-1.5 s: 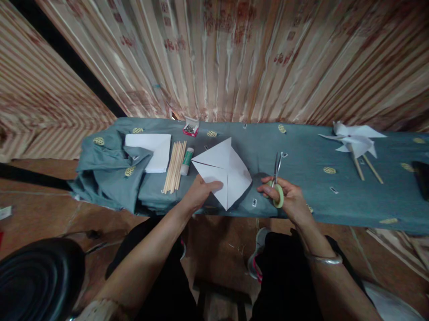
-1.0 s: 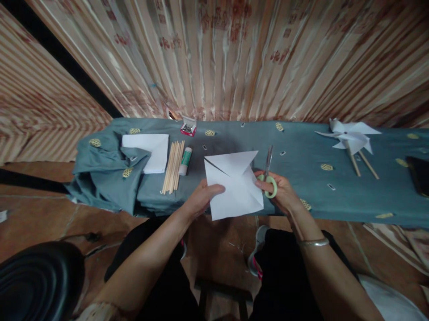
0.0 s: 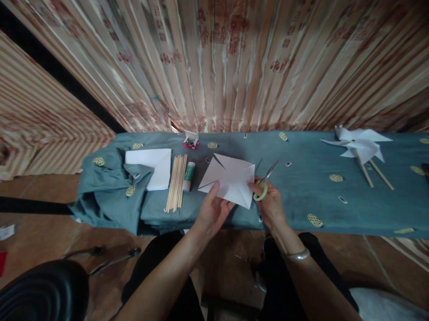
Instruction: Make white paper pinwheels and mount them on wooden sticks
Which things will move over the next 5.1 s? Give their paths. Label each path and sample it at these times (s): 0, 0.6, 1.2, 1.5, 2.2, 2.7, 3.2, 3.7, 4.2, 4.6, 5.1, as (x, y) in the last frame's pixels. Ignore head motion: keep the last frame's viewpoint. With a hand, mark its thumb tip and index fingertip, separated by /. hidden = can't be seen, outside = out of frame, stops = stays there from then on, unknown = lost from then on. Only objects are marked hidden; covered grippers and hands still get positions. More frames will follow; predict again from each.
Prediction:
slit white paper square: (229, 179) (211, 168) (213, 168) (213, 168) (214, 168) (212, 167) (217, 172) (217, 172) (221, 174) stops
green-handled scissors: (263, 182) (248, 207) (240, 213) (239, 213) (239, 212) (239, 212) (239, 211) (239, 210) stops
left hand: (220, 180)/(227, 175) (198, 172)/(203, 164) (199, 171)/(205, 164) (200, 171)/(204, 164) (199, 172)/(204, 165) (198, 173)/(203, 165) (202, 175)/(207, 168) (203, 175)/(208, 168) (207, 177)/(212, 170) (206, 177)/(212, 170) (210, 178)/(215, 174)
right hand: (249, 184)/(253, 180) (244, 212)/(237, 210) (239, 223)/(230, 222) (235, 224)/(230, 222) (235, 225)/(229, 221) (234, 225)/(231, 222) (234, 224)/(230, 220) (233, 223)/(229, 220) (233, 222)/(231, 218) (232, 223)/(231, 218) (232, 219)/(232, 217)

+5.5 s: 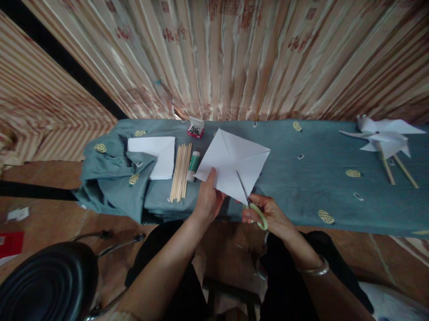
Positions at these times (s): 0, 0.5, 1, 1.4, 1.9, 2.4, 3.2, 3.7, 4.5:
slit white paper square: (232, 164) (231, 165) (231, 167) (233, 167) (228, 165) (228, 166) (239, 171) stops
green-handled scissors: (249, 201) (248, 201) (248, 200) (248, 200) (253, 208) (273, 195) (296, 181) (289, 175) (293, 172)
green and white glue stick: (193, 165) (193, 165) (193, 165) (193, 165) (193, 165) (193, 165) (193, 165) (192, 167) (202, 174)
left hand: (216, 169)/(221, 164) (216, 169)/(221, 165) (216, 171)/(220, 165) (216, 170)/(221, 165) (214, 168)/(219, 162) (214, 166)/(221, 161) (252, 193)/(256, 191) (199, 174)/(203, 168) (196, 175)/(193, 164)

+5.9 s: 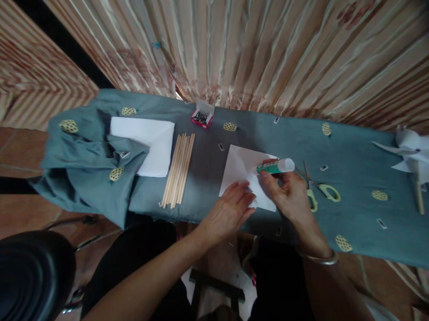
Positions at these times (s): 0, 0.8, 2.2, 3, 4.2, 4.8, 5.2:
green and white glue stick: (273, 167) (266, 168) (263, 168) (266, 166) (263, 170) (288, 166) (287, 178)
left hand: (256, 211)/(256, 200) (254, 211)/(257, 202) (254, 211)/(257, 203) (255, 211)/(257, 202) (256, 212)/(257, 202) (257, 208)/(258, 198) (248, 182)/(245, 173)
right hand: (262, 174)/(261, 167) (255, 175)/(255, 170) (253, 176)/(253, 170) (256, 174)/(257, 169) (251, 176)/(253, 175) (281, 165)/(278, 165) (288, 175)/(276, 175)

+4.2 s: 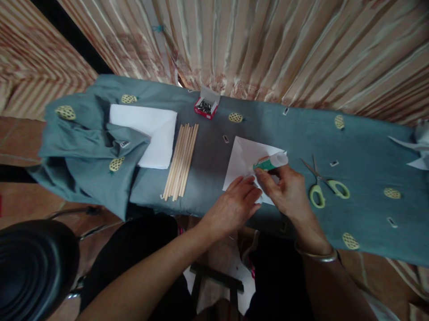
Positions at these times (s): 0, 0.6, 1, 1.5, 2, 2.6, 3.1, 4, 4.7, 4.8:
slit white paper square: (253, 169) (253, 169) (253, 169) (253, 169) (253, 169) (253, 169) (253, 169) (260, 180) stops
green and white glue stick: (269, 163) (298, 159) (296, 171) (286, 177) (280, 177) (234, 159) (221, 153) (216, 156) stops
left hand: (260, 207)/(262, 197) (262, 203)/(263, 193) (254, 175)/(250, 166) (263, 186)/(256, 175) (260, 188)/(253, 174) (229, 170)/(225, 160) (228, 175)/(229, 159) (259, 214)/(261, 210) (258, 212)/(264, 204) (258, 213)/(268, 202)
right hand: (257, 170)/(258, 169) (290, 158)/(286, 159) (298, 169)/(284, 168) (293, 175)/(279, 177) (281, 178)/(271, 182) (270, 185)/(266, 176) (279, 198)/(273, 184) (284, 219)/(280, 207) (274, 200)/(272, 200) (270, 197)/(269, 198)

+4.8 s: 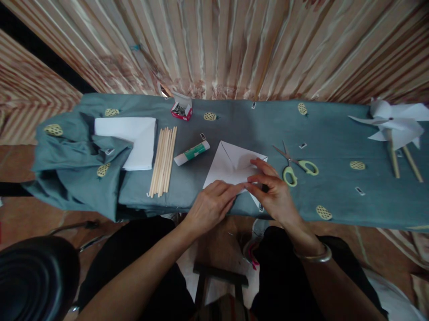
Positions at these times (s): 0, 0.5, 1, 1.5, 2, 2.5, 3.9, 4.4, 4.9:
slit white paper square: (237, 169) (236, 168) (236, 168) (236, 167) (236, 167) (236, 167) (236, 170) (239, 175) (237, 178)
left hand: (235, 198)/(243, 187) (233, 197)/(239, 190) (233, 196)/(239, 190) (232, 196)/(239, 190) (233, 196)/(239, 191) (233, 196)/(239, 191) (232, 197)/(238, 192) (214, 182)/(224, 179) (238, 208)/(238, 201)
right hand: (245, 183)/(245, 184) (240, 180)/(241, 182) (241, 180)/(241, 182) (240, 179)/(241, 180) (240, 180)/(241, 180) (242, 181)/(235, 178) (259, 160)/(253, 148) (265, 177)/(264, 171) (263, 187)/(263, 185)

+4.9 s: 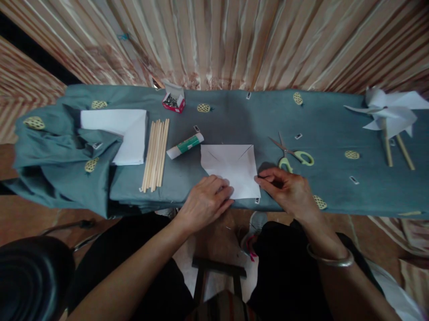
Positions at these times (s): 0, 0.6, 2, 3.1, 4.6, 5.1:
right hand: (258, 179)/(258, 177) (259, 187)/(248, 179) (234, 176)/(232, 177) (233, 174)/(232, 176) (233, 178)/(225, 174) (232, 186)/(217, 171)

